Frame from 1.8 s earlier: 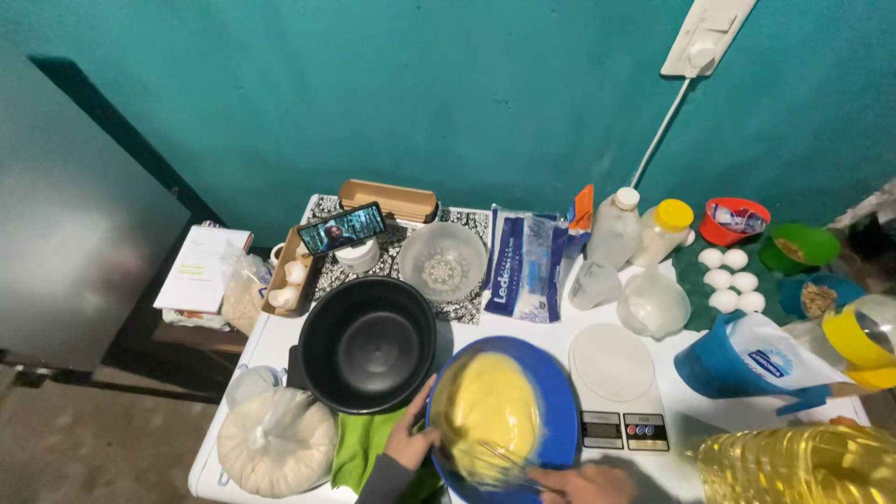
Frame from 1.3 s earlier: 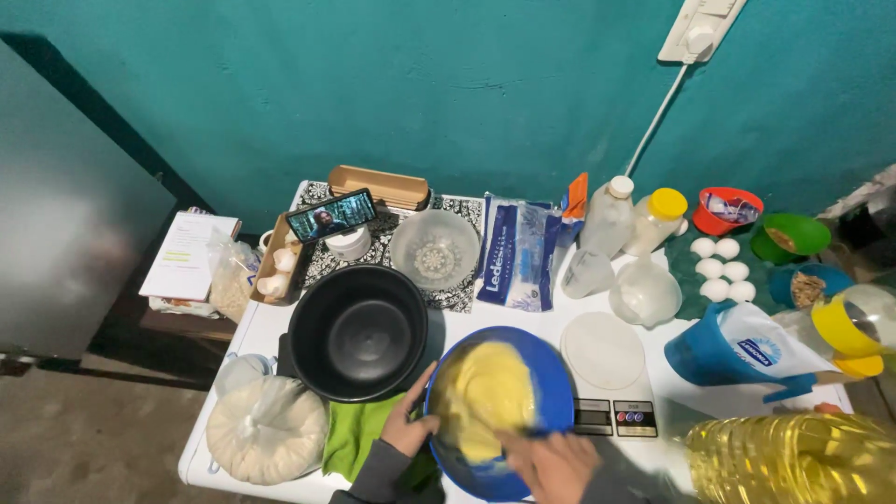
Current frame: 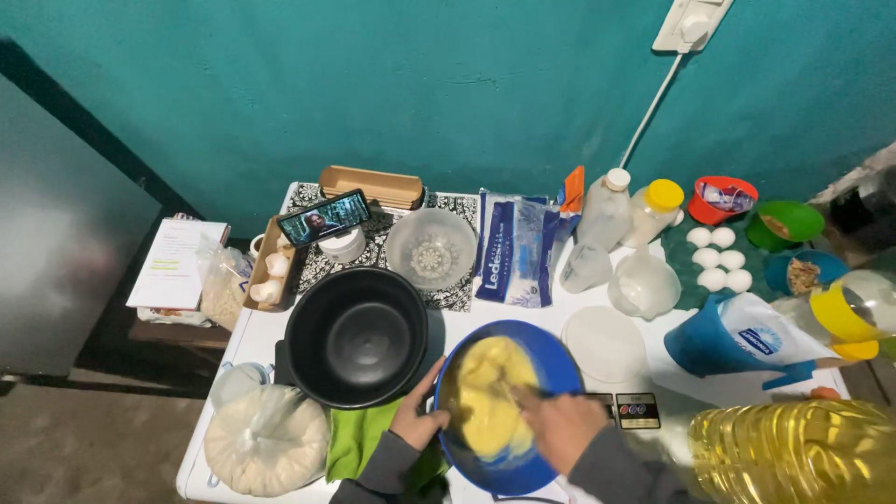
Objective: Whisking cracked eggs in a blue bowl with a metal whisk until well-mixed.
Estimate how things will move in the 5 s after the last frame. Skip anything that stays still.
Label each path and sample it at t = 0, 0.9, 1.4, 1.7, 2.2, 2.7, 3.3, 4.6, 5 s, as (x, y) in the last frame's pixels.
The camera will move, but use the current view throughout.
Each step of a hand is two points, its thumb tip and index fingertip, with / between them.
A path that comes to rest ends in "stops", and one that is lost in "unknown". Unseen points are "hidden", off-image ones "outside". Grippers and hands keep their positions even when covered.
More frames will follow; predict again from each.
blue mixing bowl: (508, 407) (503, 399) (510, 405) (508, 396) (503, 400) (497, 379) (497, 377) (487, 377) (491, 369)
metal whisk: (510, 389) (487, 426) (508, 387) (510, 381) (542, 376) (515, 393) (451, 389) (436, 373) (472, 401)
left hand: (440, 426)/(440, 365) (440, 415)/(438, 355) (442, 420)/(442, 359) (440, 411)/(439, 353) (436, 408)/(437, 353) (447, 417)/(424, 381) (447, 421)/(436, 384) (438, 407)/(430, 410) (458, 427)/(455, 421)
right hand: (542, 434)/(536, 410) (530, 448)/(531, 432) (542, 429)/(539, 413) (544, 420)/(541, 402) (560, 426)/(544, 407) (538, 435)/(530, 396) (559, 389)/(582, 364) (547, 403)/(555, 384) (553, 401)/(560, 383)

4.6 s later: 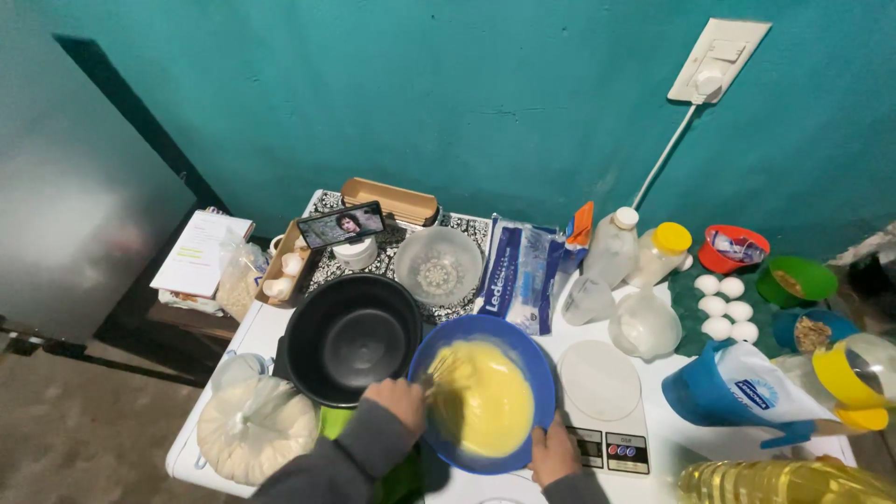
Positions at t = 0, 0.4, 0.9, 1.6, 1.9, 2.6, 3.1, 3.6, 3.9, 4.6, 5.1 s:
blue mixing bowl: (483, 393) (488, 386) (487, 400) (489, 398) (492, 405) (490, 407) (496, 412) (493, 393) (493, 393) (497, 406) (497, 407)
metal whisk: (433, 381) (465, 414) (442, 388) (481, 432) (477, 439) (434, 391) (466, 439) (486, 422) (485, 423) (452, 412) (483, 444)
left hand: (430, 415)/(422, 416) (448, 437)/(445, 431) (436, 414)/(436, 407) (465, 459)/(473, 440) (448, 449)/(460, 426) (428, 429)/(428, 418) (441, 448)/(452, 427) (449, 436)/(447, 427) (445, 438)/(444, 431) (431, 430)/(441, 413) (451, 456)/(455, 436)
right hand: (540, 428)/(550, 411) (545, 427)/(555, 410) (544, 430)/(553, 412) (545, 429)/(560, 409) (547, 430)/(556, 408) (551, 439)/(567, 412) stops

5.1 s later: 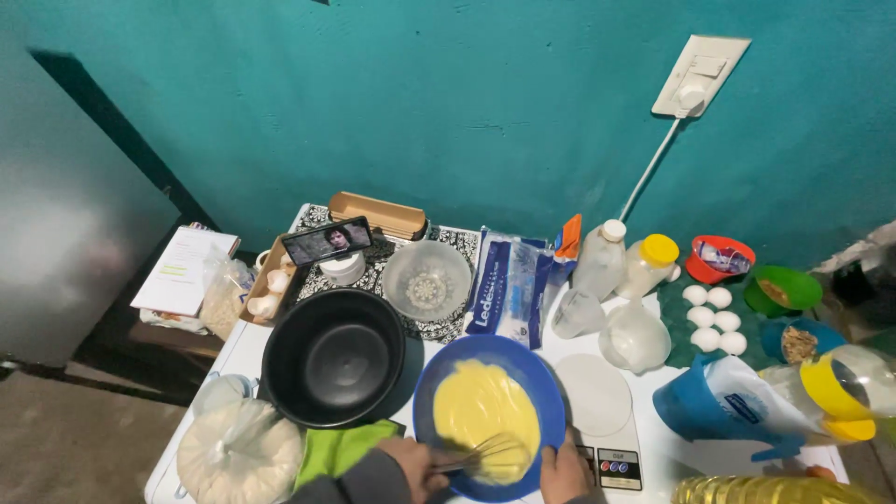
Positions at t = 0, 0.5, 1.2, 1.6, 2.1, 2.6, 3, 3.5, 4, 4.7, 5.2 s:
blue mixing bowl: (489, 417) (485, 397) (492, 411) (489, 396) (493, 404) (497, 394) (489, 407) (492, 390) (487, 405) stops
metal whisk: (473, 456) (465, 410) (453, 440) (450, 379) (450, 411) (485, 432) (440, 400) (481, 424) (440, 382) (468, 416) (444, 383)
left hand: (440, 470)/(445, 450) (446, 422)/(458, 398) (433, 445)/(444, 423) (436, 416)/(444, 391) (433, 433)/(436, 418) (460, 441)/(470, 420) (427, 417)/(435, 403) (453, 437)/(472, 418) (431, 411)/(428, 405) (451, 418)/(439, 414) (440, 418)/(443, 411)

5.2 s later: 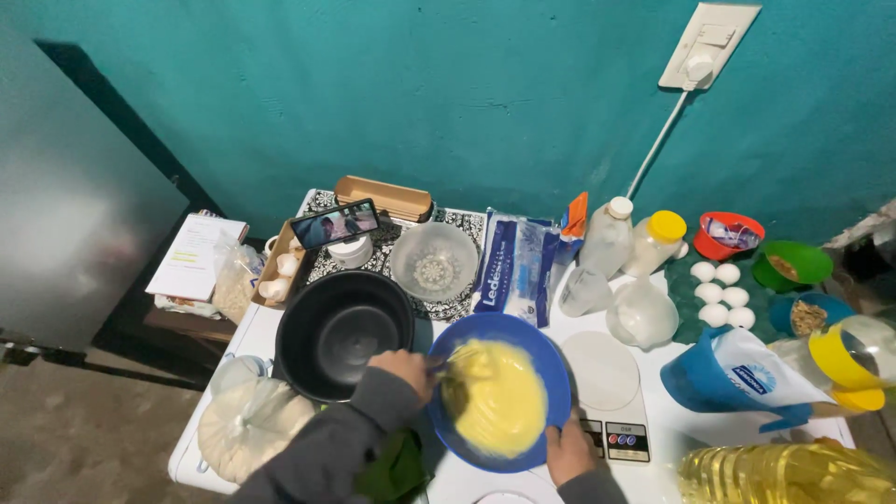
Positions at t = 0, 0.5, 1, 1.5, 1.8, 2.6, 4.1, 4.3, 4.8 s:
metal whisk: (449, 368) (482, 425) (480, 392) (452, 384) (444, 405) (478, 391) (448, 354) (463, 411) (471, 401)
left hand: (447, 402)/(449, 395) (458, 434)/(474, 410) (447, 405)/(437, 406) (446, 412)/(450, 395) (444, 419)/(446, 403) (454, 402)/(447, 398) (436, 395)/(433, 387) (445, 421)/(444, 409) (443, 420)/(439, 415)

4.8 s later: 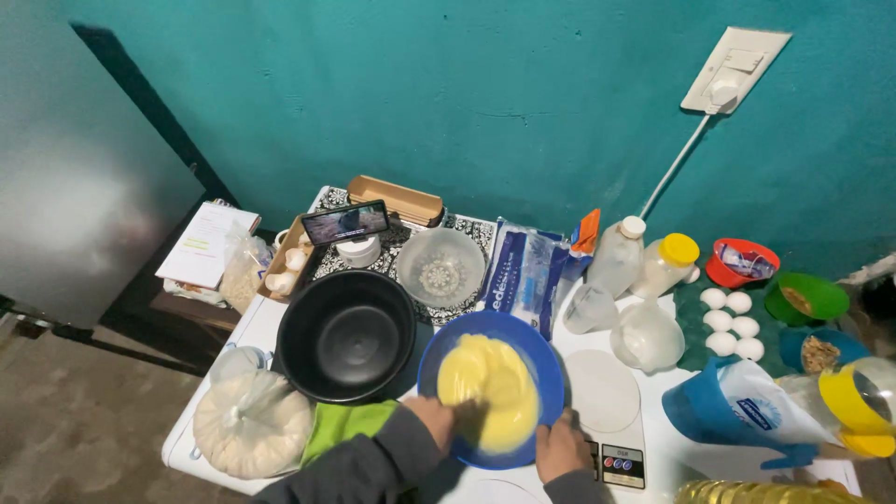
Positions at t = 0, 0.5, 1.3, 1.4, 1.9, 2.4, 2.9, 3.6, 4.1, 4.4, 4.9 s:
blue mixing bowl: (491, 389) (486, 401) (486, 391) (487, 404) (487, 395) (497, 400) (480, 399) (494, 396) (493, 414) (497, 411) (490, 409)
metal whisk: (470, 407) (437, 411) (472, 398) (474, 440) (506, 425) (489, 418) (521, 402) (480, 431) (506, 405) (506, 408) (528, 400)
left hand: (440, 424)/(437, 419) (420, 428)/(431, 409) (454, 426)/(447, 423) (459, 457)/(461, 444) (483, 480)/(483, 455) (444, 446)/(424, 379) (429, 442)/(416, 369) (432, 434)/(425, 365) (428, 446)/(424, 374) (432, 440)/(430, 369) (428, 435)/(425, 366)
right hand: (543, 425)/(566, 412) (543, 428)/(567, 414) (540, 430)/(567, 413) (542, 427)/(569, 411) (506, 447)/(528, 420) (508, 453)/(509, 417) (526, 438)/(516, 414) (518, 462)/(515, 435) (531, 447)/(531, 439) (534, 454)/(524, 429) (531, 439)/(521, 408)

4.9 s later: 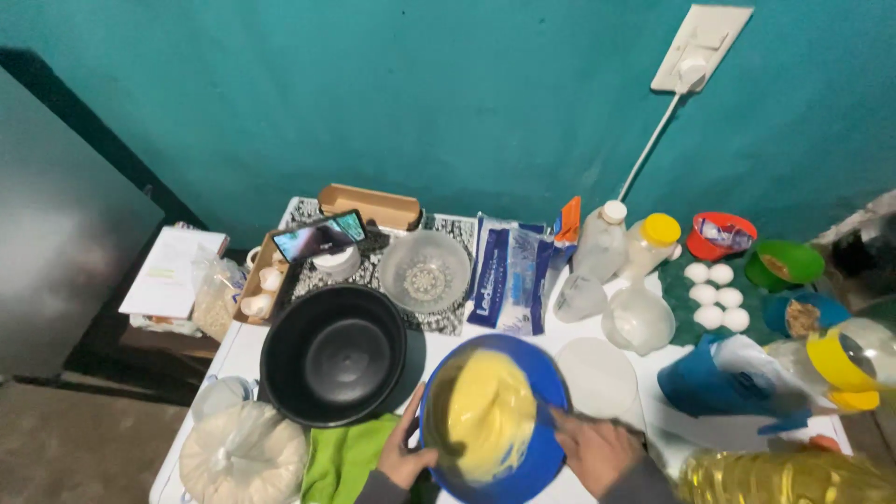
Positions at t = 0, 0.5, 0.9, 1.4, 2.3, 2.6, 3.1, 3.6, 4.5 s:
metal whisk: (532, 406) (519, 477) (533, 409) (528, 459) (519, 475) (524, 465) (497, 447) (513, 399) (506, 417)
right hand: (539, 446)/(525, 415) (542, 475)/(529, 454) (541, 459)/(533, 427) (549, 469)/(538, 439) (544, 478)/(532, 448) (553, 471)/(538, 441) (537, 462)/(527, 435) (535, 452)/(538, 440) (534, 455)/(536, 446)

